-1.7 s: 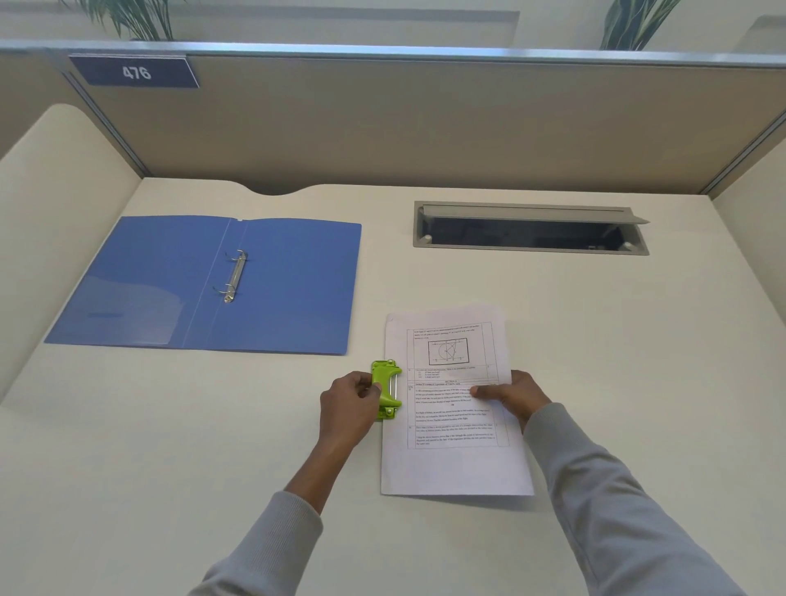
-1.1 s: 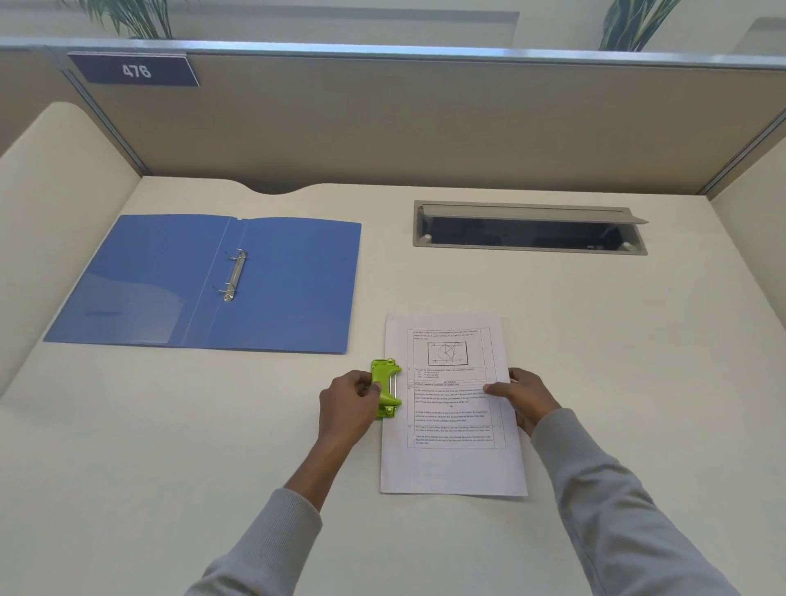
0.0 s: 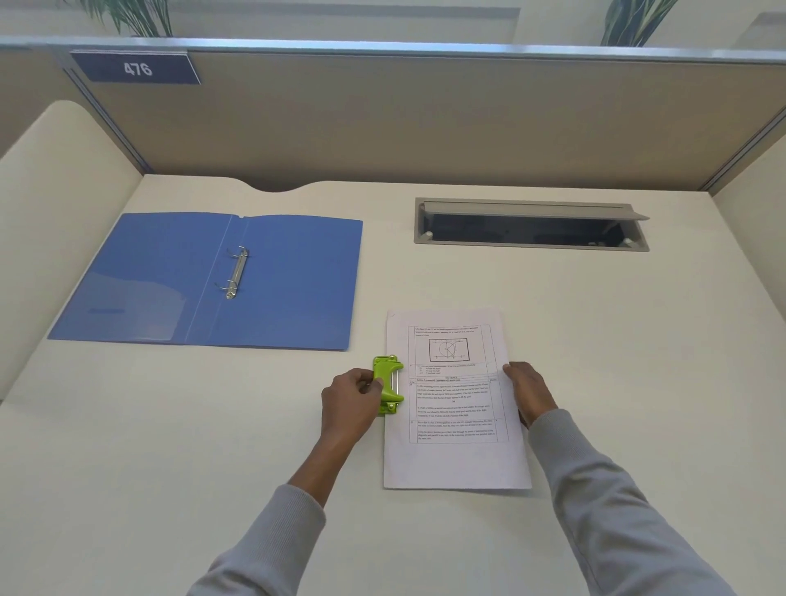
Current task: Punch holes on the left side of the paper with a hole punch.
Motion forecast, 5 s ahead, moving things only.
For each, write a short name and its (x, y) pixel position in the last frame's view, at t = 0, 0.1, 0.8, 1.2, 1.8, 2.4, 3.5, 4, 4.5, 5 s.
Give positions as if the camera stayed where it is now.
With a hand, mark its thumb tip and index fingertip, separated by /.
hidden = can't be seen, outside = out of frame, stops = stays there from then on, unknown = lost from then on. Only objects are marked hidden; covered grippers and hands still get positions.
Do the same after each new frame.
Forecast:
left hand: (376, 378)/(374, 374) (377, 378)/(373, 374) (376, 378)/(374, 376) (381, 381)/(373, 376) (412, 483)/(375, 435) (414, 480)/(388, 445) (380, 376)/(377, 380) (383, 374)/(374, 377) (376, 376)/(371, 395) (386, 379)/(375, 380)
right hand: (506, 365)/(498, 369) (507, 371)/(495, 379) (493, 374)/(492, 384) (484, 379)/(487, 377) (483, 379)/(488, 377) (482, 382)/(488, 379) (481, 390)/(485, 375) (487, 382)/(485, 377) (483, 387)/(484, 380) (482, 388)/(485, 380)

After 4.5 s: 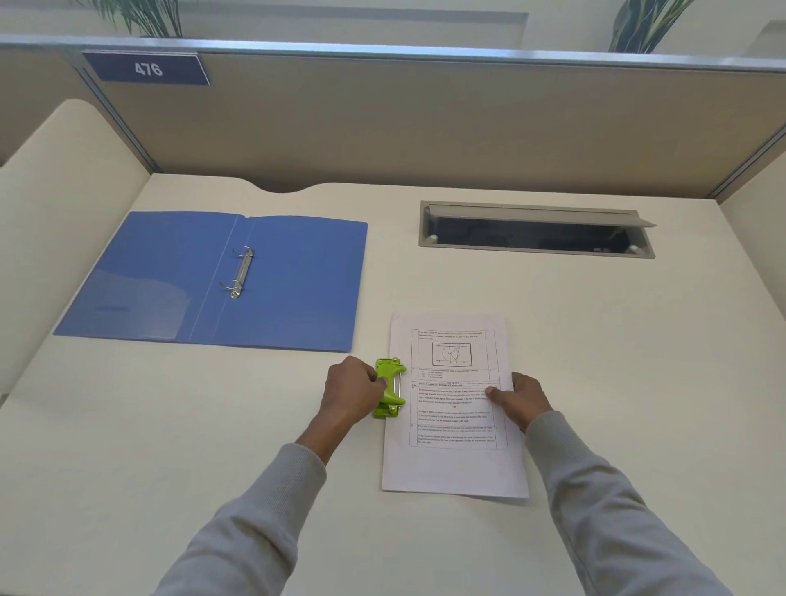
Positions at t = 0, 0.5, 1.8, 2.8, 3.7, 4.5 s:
printed paper sheets: (453, 401) (454, 400) (453, 401) (454, 400) (468, 397) (495, 405)
left hand: (378, 379)/(373, 398) (389, 381)/(378, 383) (386, 379)/(376, 376) (387, 381)/(372, 381) (378, 380)/(382, 384) (390, 380)/(373, 372)
right hand: (485, 391)/(487, 385) (484, 393)/(487, 385) (484, 393)/(491, 387) (484, 393)/(491, 387) (504, 396)/(506, 383) (529, 407)/(531, 392)

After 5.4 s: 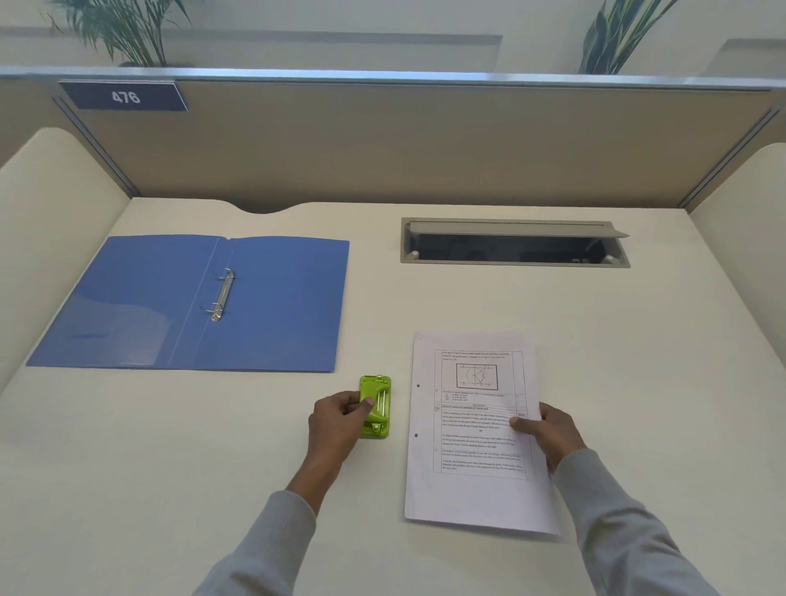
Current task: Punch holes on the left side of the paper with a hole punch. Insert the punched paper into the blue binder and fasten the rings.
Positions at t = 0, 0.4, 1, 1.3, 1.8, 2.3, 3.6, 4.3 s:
green hole punch: (376, 406) (375, 358) (378, 321) (379, 279) (381, 258) stops
printed paper sheets: (478, 428) (477, 426) (476, 425) (475, 422) (474, 419) (473, 418) (500, 414) (602, 387)
left hand: (370, 399)/(367, 396) (372, 352)/(371, 353) (375, 313)/(371, 314) (377, 271)/(373, 273) (377, 248)/(370, 249) (378, 244)/(372, 246) (429, 395)/(428, 393) (526, 365)/(529, 368)
right hand: (510, 426)/(511, 412) (509, 425)/(510, 409) (509, 422)/(510, 407) (510, 421)/(510, 407) (510, 423)/(509, 410) (509, 424)/(508, 409) (528, 417)/(528, 401) (625, 387)/(625, 376)

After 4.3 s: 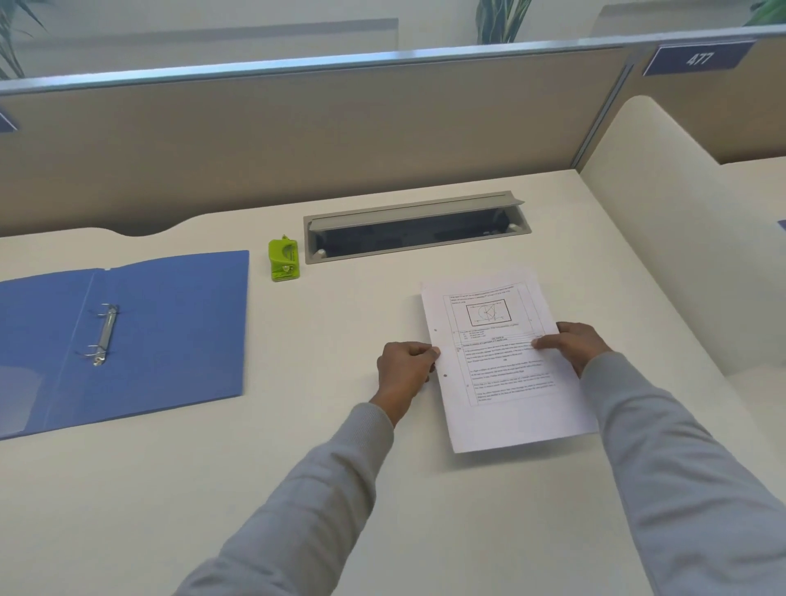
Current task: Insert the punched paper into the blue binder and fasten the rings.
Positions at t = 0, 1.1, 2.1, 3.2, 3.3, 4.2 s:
printed paper sheets: (504, 356) (516, 346) (515, 348) (526, 344) stops
left hand: (436, 348)/(437, 351) (454, 337)/(461, 355) (453, 344)/(457, 359) (397, 321)/(389, 334) (364, 317)/(357, 331) (22, 377)/outside
right hand: (532, 350)/(533, 339) (565, 326)/(568, 323) (571, 329)/(568, 321) (435, 319)/(433, 321) (399, 322)/(398, 324) (215, 348)/(240, 325)

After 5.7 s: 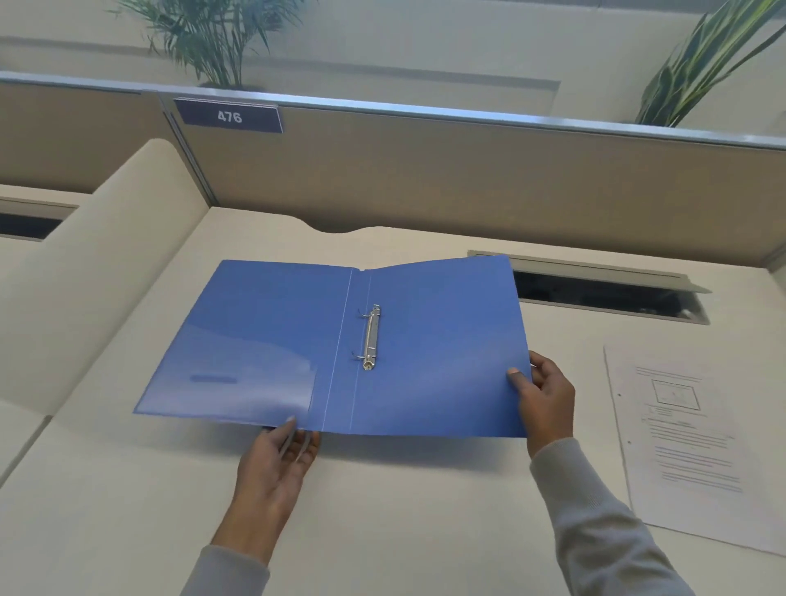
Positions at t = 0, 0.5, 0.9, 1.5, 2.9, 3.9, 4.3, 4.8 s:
blue ring binder: (349, 348) (441, 400) (443, 421) (444, 417) stops
left hand: (302, 422)/(295, 417) (388, 486)/(385, 477) (392, 502)/(389, 490) (278, 449)/(251, 441) (456, 387)/(459, 380) (455, 382)/(455, 377) (478, 365)/(467, 360) (594, 376)/(589, 378)
right hand: (513, 370)/(519, 352) (624, 462)/(632, 439) (613, 486)/(619, 466) (613, 486)/(620, 462) (489, 398)/(481, 388) (479, 388)/(475, 386) (538, 390)/(534, 386) (694, 424)/(693, 422)

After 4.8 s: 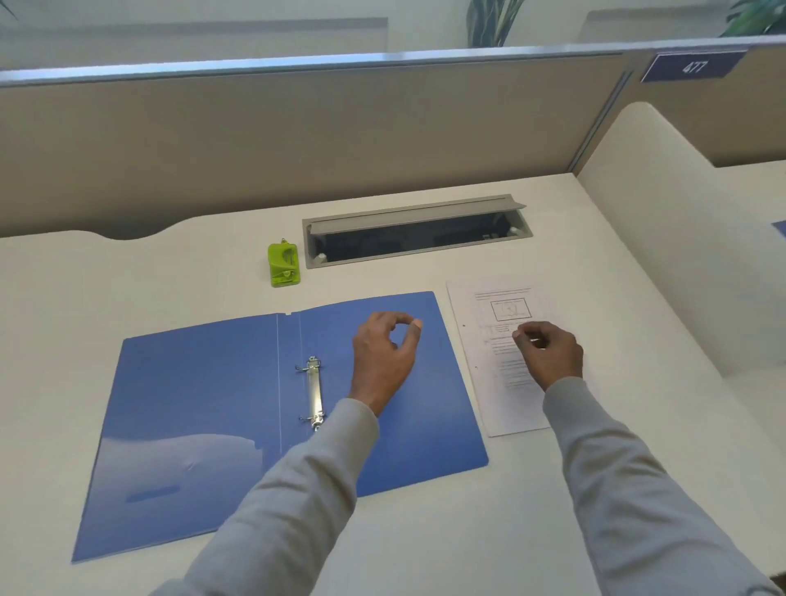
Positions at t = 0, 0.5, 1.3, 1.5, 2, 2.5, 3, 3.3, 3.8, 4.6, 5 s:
printed paper sheets: (518, 353) (521, 352) (525, 352) (527, 350) (527, 351) (530, 341) (496, 334) (450, 354) (397, 383) (381, 386) (389, 388)
left hand: (416, 321)/(415, 324) (487, 336)/(459, 325) (483, 342)/(478, 347) (483, 344)/(491, 345) (486, 343)/(475, 330) (482, 340)/(490, 332) (435, 340)/(440, 334) (391, 360)/(394, 353) (336, 380)/(341, 367) (307, 362)/(316, 365) (318, 361)/(323, 363)
right hand: (517, 334)/(518, 332) (548, 354)/(558, 347) (552, 358)/(562, 351) (553, 358)/(562, 351) (552, 358)/(561, 352) (568, 342)/(585, 337) (533, 328)/(530, 315) (478, 352)/(474, 337) (422, 377)/(422, 364) (403, 374)/(407, 358) (411, 375)/(417, 359)

